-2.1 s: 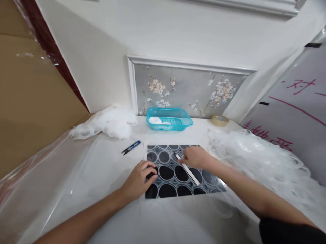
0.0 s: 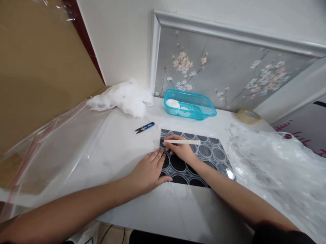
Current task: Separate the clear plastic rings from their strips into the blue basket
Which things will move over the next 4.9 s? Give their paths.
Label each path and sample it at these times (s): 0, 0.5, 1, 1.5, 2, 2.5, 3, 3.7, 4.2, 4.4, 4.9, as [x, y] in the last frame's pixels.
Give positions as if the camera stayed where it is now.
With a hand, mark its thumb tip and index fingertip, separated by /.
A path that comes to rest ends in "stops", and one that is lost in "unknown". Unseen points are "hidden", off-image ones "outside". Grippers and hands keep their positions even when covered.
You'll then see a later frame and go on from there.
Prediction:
white craft knife: [182, 142] [182, 138] [180, 153] [199, 142] [198, 143] [186, 148] [215, 149] [214, 145] [211, 150] [202, 152] [228, 146]
bunch of clear plastic rings: hidden hidden hidden [177, 144] [178, 144] [178, 144] [194, 147] [195, 145] [193, 146] [198, 141] [209, 147]
left hand: [173, 179]/[166, 155] [174, 176]/[165, 155] [174, 181]/[166, 156] [179, 177]/[174, 153] [179, 178]/[176, 156] [180, 186]/[178, 156] [185, 177]/[181, 159] [198, 177]/[192, 160] [199, 182]/[194, 159] [196, 203]/[194, 161] [199, 182]/[193, 158]
right hand: [163, 142]/[164, 141] [163, 143]/[168, 145] [165, 149]/[161, 149] [181, 140]/[181, 144] [180, 145]/[181, 151] [186, 139]/[181, 140] [199, 147]/[197, 150] [196, 147]/[196, 152] [194, 151]/[191, 154] [203, 142]/[197, 141] [213, 147]/[210, 150]

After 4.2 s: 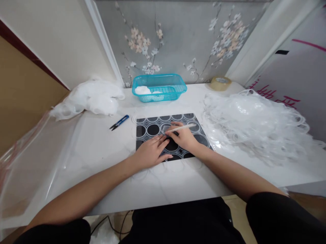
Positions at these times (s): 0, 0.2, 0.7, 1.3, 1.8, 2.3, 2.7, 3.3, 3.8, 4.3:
white craft knife: [180, 128] [173, 132] [195, 120] [189, 123] [218, 99] [210, 120] [210, 121] [251, 102] [209, 122] [210, 122]
bunch of clear plastic rings: [166, 129] [169, 123] [180, 126] [180, 126] [210, 108] [192, 124] [192, 124] [238, 110] [194, 124] [193, 125]
left hand: [173, 159]/[169, 141] [173, 177]/[170, 142] [172, 160]/[168, 140] [172, 161]/[172, 140] [173, 173]/[171, 141] [185, 155]/[181, 136] [192, 156]/[186, 135] [191, 160]/[186, 136] [197, 160]/[194, 138] [196, 162]/[194, 139]
right hand: [167, 133]/[165, 137] [173, 123]/[168, 124] [183, 125]/[182, 128] [180, 127]/[179, 128] [204, 106]/[199, 106] [194, 124]/[192, 126] [194, 125]/[192, 126] [239, 103]/[237, 103] [193, 125]/[191, 127] [193, 125]/[191, 127]

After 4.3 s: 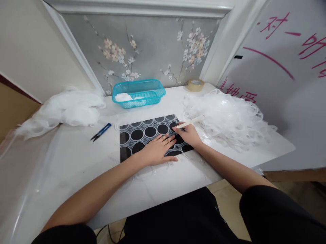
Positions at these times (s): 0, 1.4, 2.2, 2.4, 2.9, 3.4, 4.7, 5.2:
white craft knife: [188, 123] [171, 128] [170, 129] [172, 133] [163, 127] [168, 127] [188, 138] [187, 138]
bunch of clear plastic rings: [174, 127] [161, 130] [162, 131] [162, 131] [160, 132] [161, 131] [162, 127] [162, 127]
left hand: [179, 161]/[176, 140] [176, 161]/[167, 140] [177, 163]/[168, 140] [177, 163]/[168, 140] [173, 165]/[168, 143] [169, 161]/[166, 143] [159, 144]/[161, 138] [159, 144]/[161, 138]
right hand: [174, 127]/[173, 129] [161, 132]/[160, 134] [162, 133]/[160, 134] [162, 134]/[159, 136] [158, 133]/[157, 135] [160, 133]/[159, 133] [164, 133]/[163, 132] [164, 133]/[164, 132]

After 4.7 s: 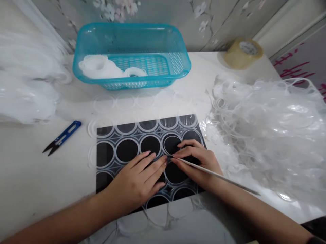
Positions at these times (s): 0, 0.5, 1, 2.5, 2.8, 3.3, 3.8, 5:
white craft knife: [214, 174] [213, 174] [222, 176] hidden hidden hidden hidden hidden
bunch of clear plastic rings: [172, 144] [172, 144] [184, 139] hidden hidden hidden hidden hidden
right hand: [175, 159]/[174, 159] [175, 158]/[175, 158] [194, 142]/[188, 146] unknown

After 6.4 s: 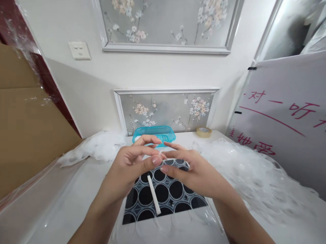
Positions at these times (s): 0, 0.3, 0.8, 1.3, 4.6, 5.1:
bunch of clear plastic rings: [166, 158] [170, 149] [165, 151] [166, 148] hidden hidden
left hand: [162, 157]/[164, 161] [166, 165]/[164, 169] [162, 153]/[166, 144] [164, 158]/[166, 164] [137, 186]/[138, 189] [134, 184]/[131, 181]
right hand: [162, 169]/[152, 156] [178, 146]/[169, 139] [166, 169]/[161, 171] [168, 159]/[162, 135] unknown

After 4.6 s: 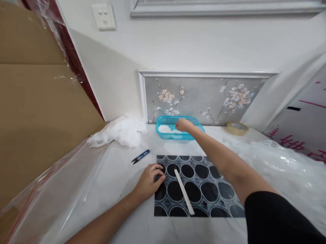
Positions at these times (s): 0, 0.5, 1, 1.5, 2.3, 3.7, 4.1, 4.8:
white craft knife: [184, 191] [188, 191] [199, 165] [208, 167] [207, 166] [193, 167] [193, 168] [176, 166]
left hand: [164, 175]/[165, 178] [158, 172]/[155, 168] [159, 170]/[158, 169] [201, 211]/[192, 182] [202, 214]/[194, 186] [200, 222]/[187, 185] [200, 222]/[187, 185] [188, 219]/[176, 185]

